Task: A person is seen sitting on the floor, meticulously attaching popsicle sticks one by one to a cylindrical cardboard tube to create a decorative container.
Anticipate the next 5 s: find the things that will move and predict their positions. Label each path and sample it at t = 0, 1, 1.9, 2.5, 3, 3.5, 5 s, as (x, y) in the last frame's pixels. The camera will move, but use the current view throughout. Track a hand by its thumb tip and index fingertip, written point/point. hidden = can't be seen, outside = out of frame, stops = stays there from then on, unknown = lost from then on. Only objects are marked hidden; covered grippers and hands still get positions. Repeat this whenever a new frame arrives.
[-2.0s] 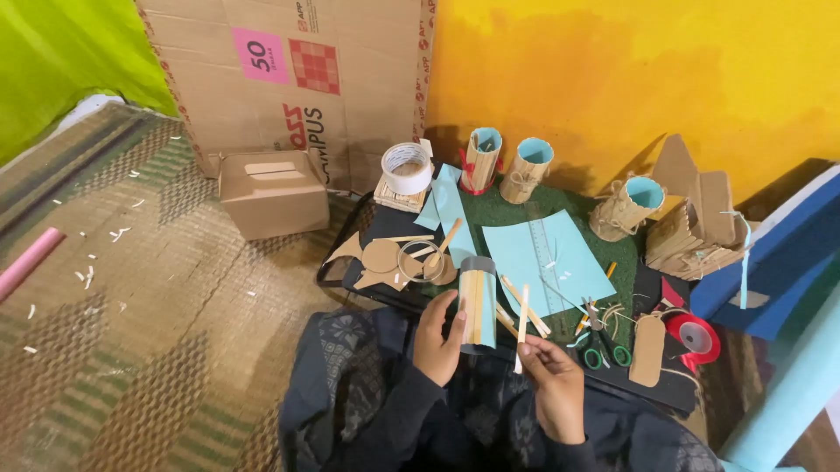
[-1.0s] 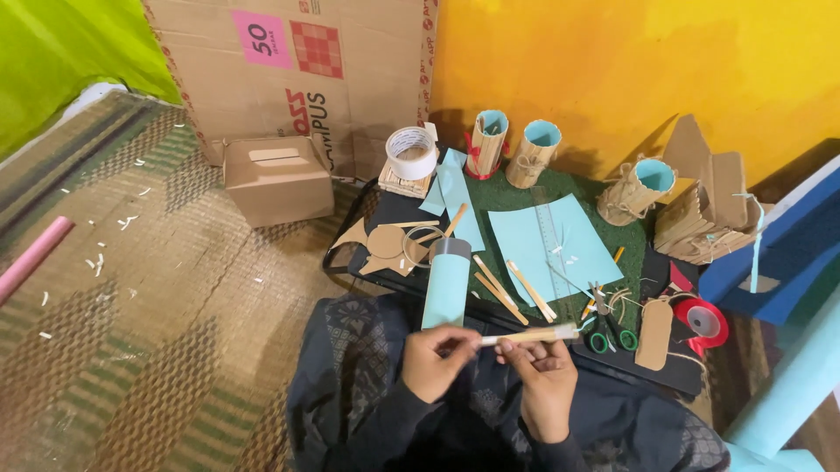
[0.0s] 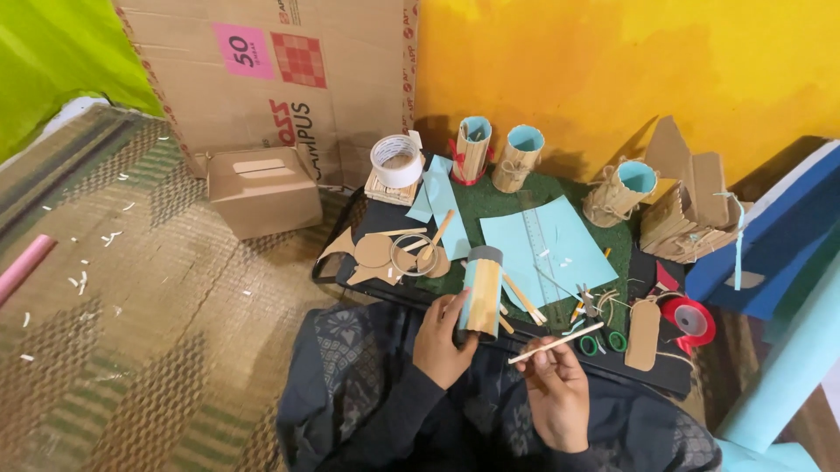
wooden popsicle stick: (555, 344) (521, 415) (525, 350) (516, 341) (517, 341) (518, 338) (522, 343)
left hand: (472, 336)/(467, 291) (477, 371)/(474, 365) (479, 375)/(481, 368) (482, 381)/(483, 376) (476, 382)/(479, 377) (482, 381)/(483, 380) (488, 384)/(490, 383)
right hand: (542, 356)/(541, 341) (500, 395)/(504, 398) (509, 368)/(541, 354) (496, 378)/(497, 366) (495, 383)/(497, 376) (496, 382)/(499, 373) (507, 383)/(509, 384)

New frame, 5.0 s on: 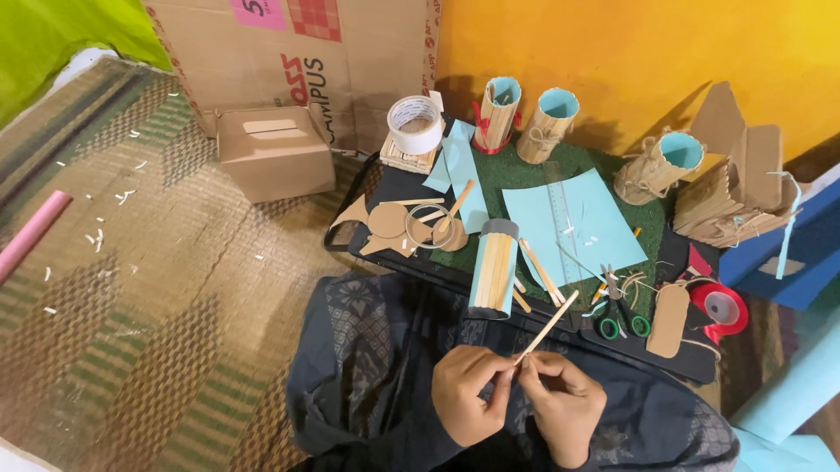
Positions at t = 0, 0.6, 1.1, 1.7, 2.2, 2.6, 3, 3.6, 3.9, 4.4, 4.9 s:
wooden popsicle stick: (546, 329) (494, 300) (502, 313) (508, 329) (479, 331) (452, 330) (454, 332) (454, 333) (454, 333) (453, 334) (448, 322)
left hand: (508, 372)/(510, 371) (460, 335)/(462, 333) (458, 336)/(461, 333) (459, 338)/(463, 338) (435, 323)/(452, 327) (473, 345)/(477, 338) (474, 349)/(477, 343) (472, 349)/(475, 348) (470, 349)/(474, 346) (471, 347)/(475, 343) (459, 330)/(468, 329)
right hand: (526, 368)/(528, 369) (562, 303)/(564, 300) (580, 278)/(569, 264) (586, 268)/(582, 254) (531, 340)/(529, 336) (493, 354)/(489, 345) (484, 362)/(484, 358) (482, 367)/(484, 364) (479, 363)/(481, 357) (485, 356)/(487, 348) (569, 283)/(572, 282)

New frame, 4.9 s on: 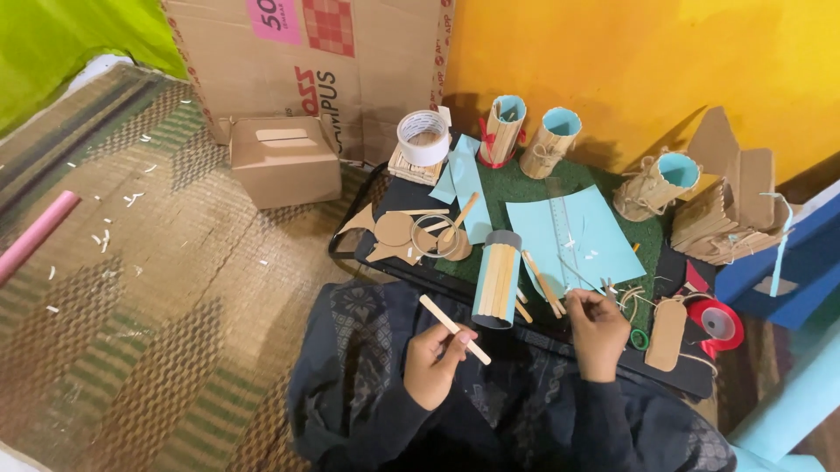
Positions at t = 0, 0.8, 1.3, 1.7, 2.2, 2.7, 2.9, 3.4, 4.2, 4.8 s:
blue cardboard tube with gray rim and popsicle sticks: (497, 279) (497, 279) (501, 282) (509, 303) (503, 333) (503, 341) (504, 344) stops
wooden popsicle stick: (455, 329) (510, 362) (528, 333) (519, 330) (515, 354) (515, 361) stops
left hand: (466, 337)/(475, 337) (505, 369)/(508, 380) (484, 290)/(470, 278) (500, 324)/(483, 302) (490, 358)/(482, 319) (495, 373)/(480, 326) (493, 374)/(479, 340) stops
right hand: (572, 296)/(575, 295) (514, 371)/(497, 356) (536, 341)/(526, 331) (524, 338)/(519, 323) (516, 364)/(517, 357) (517, 372)/(518, 371) (518, 374)/(518, 375) (518, 374)/(517, 376) (515, 377)/(518, 385) (514, 376)/(517, 386)

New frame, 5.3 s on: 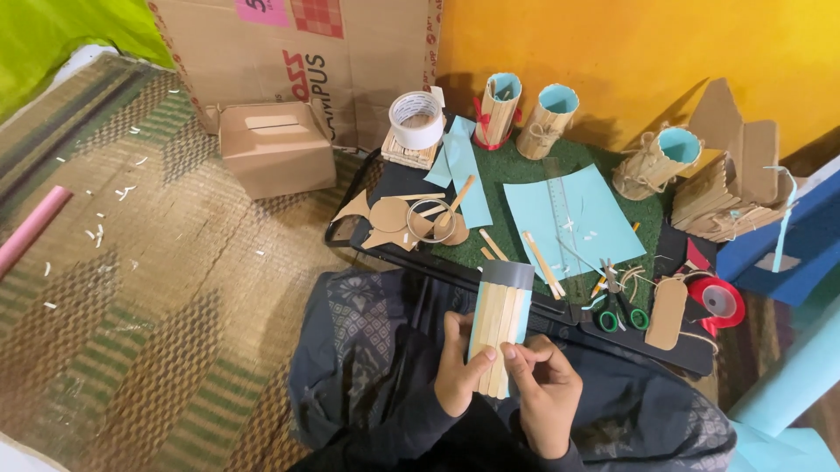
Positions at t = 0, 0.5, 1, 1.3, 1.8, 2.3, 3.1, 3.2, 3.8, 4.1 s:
blue cardboard tube with gray rim and popsicle sticks: (500, 326) (502, 328) (527, 352) (529, 353) (527, 351) (530, 354) (524, 343) (514, 331) (488, 318) (485, 321)
left hand: (488, 355)/(477, 327) (478, 352)/(482, 331) (497, 371)/(499, 344) (507, 375)/(500, 347) (517, 381)/(502, 342) (521, 381)/(503, 346) (520, 366)/(504, 341) (512, 356)/(493, 329) (487, 338)/(468, 311) (489, 341)/(467, 316)
right hand: (506, 354)/(514, 365) (528, 353)/(525, 350) (550, 347)/(549, 312) (551, 348)/(548, 317) (550, 346)/(552, 317) (553, 343)/(558, 312) (548, 338)/(550, 306) (534, 347)/(538, 304) (493, 364)/(503, 313) (491, 367)/(500, 318)

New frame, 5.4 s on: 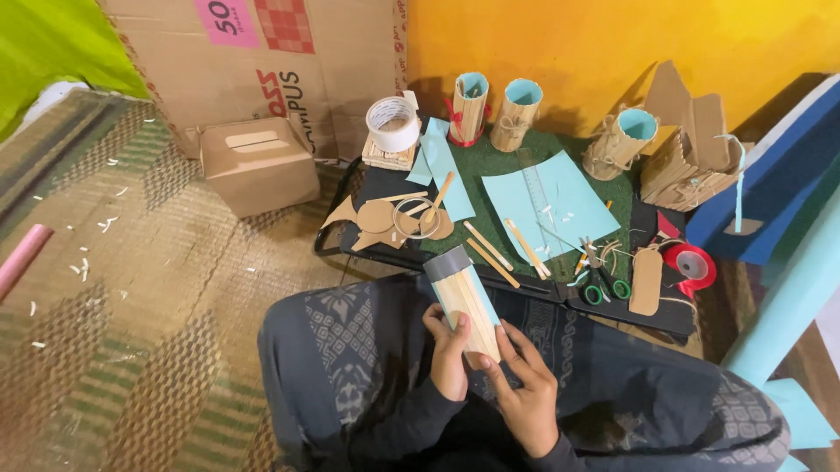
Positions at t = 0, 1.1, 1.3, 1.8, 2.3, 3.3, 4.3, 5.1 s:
blue cardboard tube with gray rim and popsicle sticks: (465, 307) (464, 321) (466, 323) (466, 328) (464, 323) (491, 322) (502, 316) (496, 288)
left hand: (457, 319)/(449, 306) (461, 331)/(450, 313) (463, 333)/(454, 309) (460, 335)/(457, 309) (458, 331)/(460, 296) (481, 332)/(485, 296) (501, 319)/(503, 294) (497, 288)/(490, 279)
right hand: (481, 365)/(494, 333) (482, 379)/(497, 348) (483, 383)/(499, 350) (485, 388)/(498, 354) (484, 384)/(495, 345) (530, 387)/(531, 355) (513, 367)/(520, 330) (500, 334)/(510, 309)

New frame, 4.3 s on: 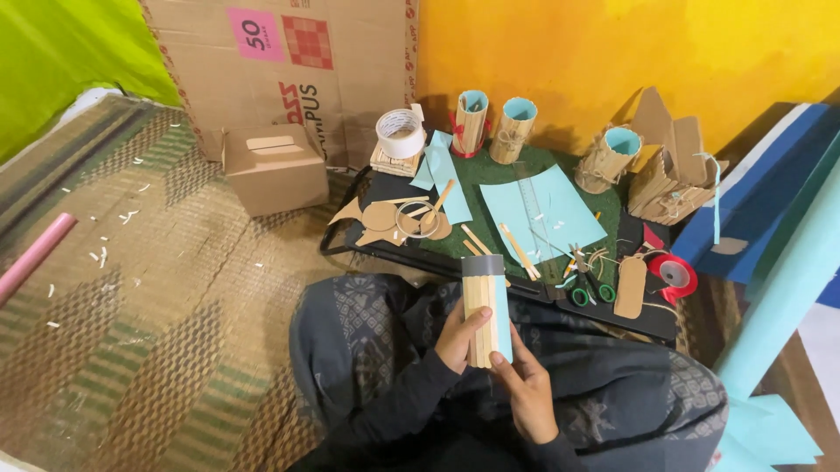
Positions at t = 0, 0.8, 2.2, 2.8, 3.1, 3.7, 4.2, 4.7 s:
blue cardboard tube with gray rim and popsicle sticks: (487, 311) (484, 288) (481, 228) (473, 203) stops
wooden popsicle stick: (520, 252) (520, 252) (516, 240) (500, 237) (498, 248) (519, 232) (517, 241) (512, 245)
left hand: (486, 315)/(489, 293) (485, 288)/(480, 281) (481, 236)/(462, 215) (499, 224)/(499, 218) (497, 224)/(496, 226) (511, 236)/(515, 235) (502, 246)/(507, 245) (501, 248)/(502, 251)
right hand: (495, 359)/(505, 327) (486, 330)/(497, 310) (523, 263)/(526, 254) (507, 270)/(503, 269) (500, 275)/(496, 273) (529, 249)/(539, 228) (522, 258)/(526, 253) (517, 260)/(522, 256)

